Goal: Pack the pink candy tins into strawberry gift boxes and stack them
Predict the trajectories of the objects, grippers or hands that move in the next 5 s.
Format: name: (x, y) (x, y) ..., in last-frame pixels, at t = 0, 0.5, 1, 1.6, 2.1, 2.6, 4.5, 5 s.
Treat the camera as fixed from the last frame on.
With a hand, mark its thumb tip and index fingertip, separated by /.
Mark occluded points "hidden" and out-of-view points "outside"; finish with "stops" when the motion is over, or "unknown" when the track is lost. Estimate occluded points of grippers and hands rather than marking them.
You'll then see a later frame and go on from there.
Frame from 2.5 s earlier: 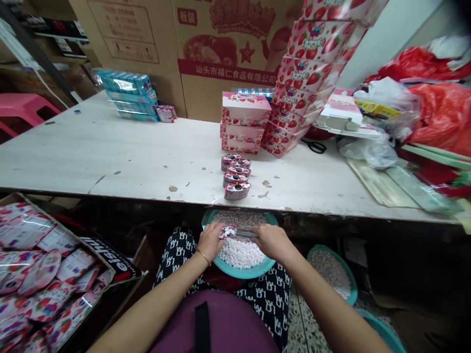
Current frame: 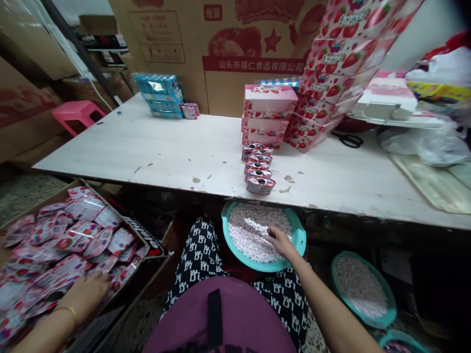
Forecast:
metal scoop: (258, 227) (258, 229) (263, 226) (269, 224) (252, 232) (259, 223) (262, 198) (267, 242)
pink candy pouch: hidden (149, 237) (239, 219) (238, 219) (225, 220) (240, 221) (264, 187) (264, 187)
left hand: (105, 299)/(114, 292) (142, 231)/(149, 221) (236, 217)/(238, 215) (236, 219)/(237, 216) (221, 219)/(224, 216) (238, 220)/(239, 217) (175, 201)/(170, 192) (130, 250)/(128, 234)
right hand: (265, 237)/(264, 233) (266, 238)/(266, 234) (275, 235)/(272, 231) (284, 230)/(281, 226) (261, 237)/(257, 230) (271, 228)/(270, 227) (275, 212)/(269, 200) (277, 245)/(271, 243)

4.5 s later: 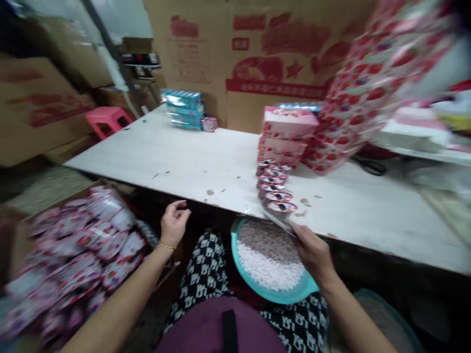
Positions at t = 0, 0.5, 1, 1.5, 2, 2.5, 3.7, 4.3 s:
metal scoop: (278, 221) (277, 267) (260, 247) (284, 247) (277, 250) (260, 250) (298, 252) (285, 261)
pink candy pouch: hidden (131, 243) (192, 242) (254, 241) (259, 245) (241, 235) (254, 243) (246, 180)
left hand: (191, 214)/(187, 204) (140, 257)/(139, 240) unknown
right hand: (292, 238)/(285, 223) (289, 273)/(281, 269) (267, 260)/(265, 252) (299, 262)/(292, 251) (293, 256)/(290, 257) (265, 259)/(262, 251) (313, 266)/(306, 255) (301, 274)/(294, 264)

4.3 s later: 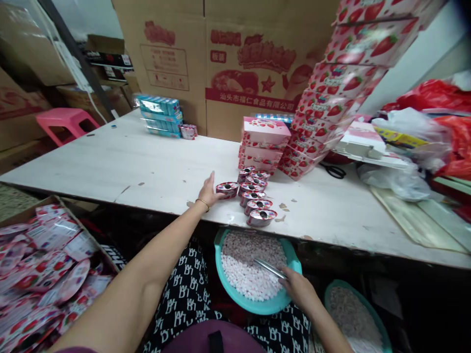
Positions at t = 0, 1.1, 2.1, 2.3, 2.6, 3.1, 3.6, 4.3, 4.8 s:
metal scoop: (269, 269) (255, 257) (260, 259) (265, 258) (251, 266) (255, 256) (260, 256) (261, 263) (262, 268)
pink candy pouch: hidden (132, 272) (244, 259) (236, 256) (220, 254) (230, 255) (237, 257) (237, 267) (318, 215)
left hand: (223, 195)/(217, 179) (137, 271)/(135, 261) (238, 257)/(240, 252) (230, 253)/(233, 249) (213, 252)/(216, 247) (225, 253)/(228, 246) (231, 256)/(234, 247) (232, 255)/(235, 254) (262, 229)/(253, 192)
right hand: (284, 280)/(278, 271) (267, 272)/(263, 265) (269, 264)/(270, 266) (283, 265)/(278, 261) (261, 272)/(257, 265) (272, 270)/(266, 261) (275, 267)/(272, 263) (242, 268)/(231, 252) (324, 215)/(317, 205)

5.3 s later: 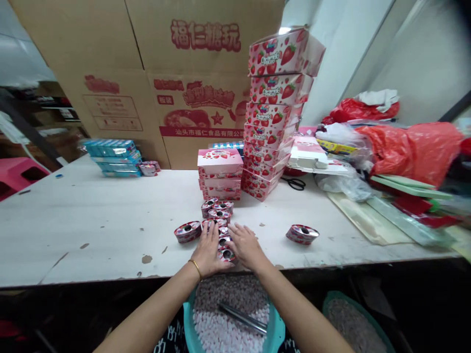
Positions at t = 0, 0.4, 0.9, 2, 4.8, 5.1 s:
pink candy pouch: (223, 244) (224, 241) (241, 244) (321, 204) hidden hidden
pink candy pouch: (227, 255) (227, 255) (242, 259) (321, 213) (313, 207) (313, 207)
pink candy pouch: (302, 233) (302, 233) (304, 206) hidden hidden hidden
row of pink candy pouches: (219, 228) (215, 227) (229, 229) (315, 196) (304, 195) (304, 195)
left hand: (233, 267)/(218, 226) (227, 269)/(221, 226) (237, 262)/(240, 231) (313, 209)/(293, 187) (106, 214)/(107, 215) (173, 244)/(174, 218)
right hand: (230, 240)/(228, 229) (243, 231)/(245, 214) (305, 211)/(297, 199) (325, 216)/(329, 201) unknown

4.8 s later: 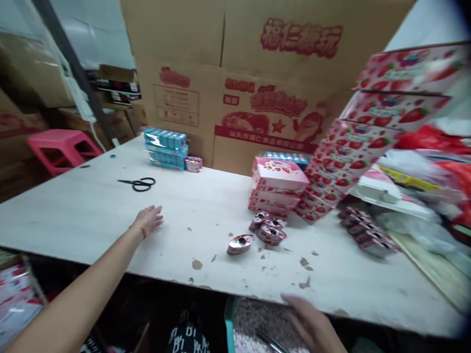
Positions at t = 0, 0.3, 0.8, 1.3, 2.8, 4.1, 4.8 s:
metal scoop: (271, 341) (271, 341) (271, 341) (271, 341) (271, 341) (271, 341) outside
pink candy pouch: (240, 244) (240, 244) (265, 254) (321, 266) (390, 285) (430, 302) (430, 302)
cluster of pink candy pouches: (268, 227) (265, 227) (327, 259) (387, 265) (403, 271) stops
left hand: (167, 207)/(164, 206) (240, 259)/(236, 228) (270, 257)/(272, 245) (334, 271)/(334, 261) (405, 292)/(405, 281) (394, 294)/(367, 258) outside

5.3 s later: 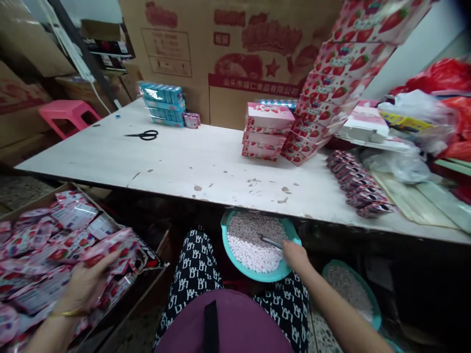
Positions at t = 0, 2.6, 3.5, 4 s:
metal scoop: (271, 241) (273, 226) (271, 232) (274, 242)
pink candy pouch: (112, 248) (242, 231) (239, 229) (237, 228)
left hand: (139, 249)/(142, 235) (241, 232)/(243, 228) (239, 232)/(240, 228) (235, 235)/(238, 231)
right hand: (286, 247)/(281, 247) (286, 228)/(280, 230) (288, 237)/(280, 238) (278, 241)/(271, 231)

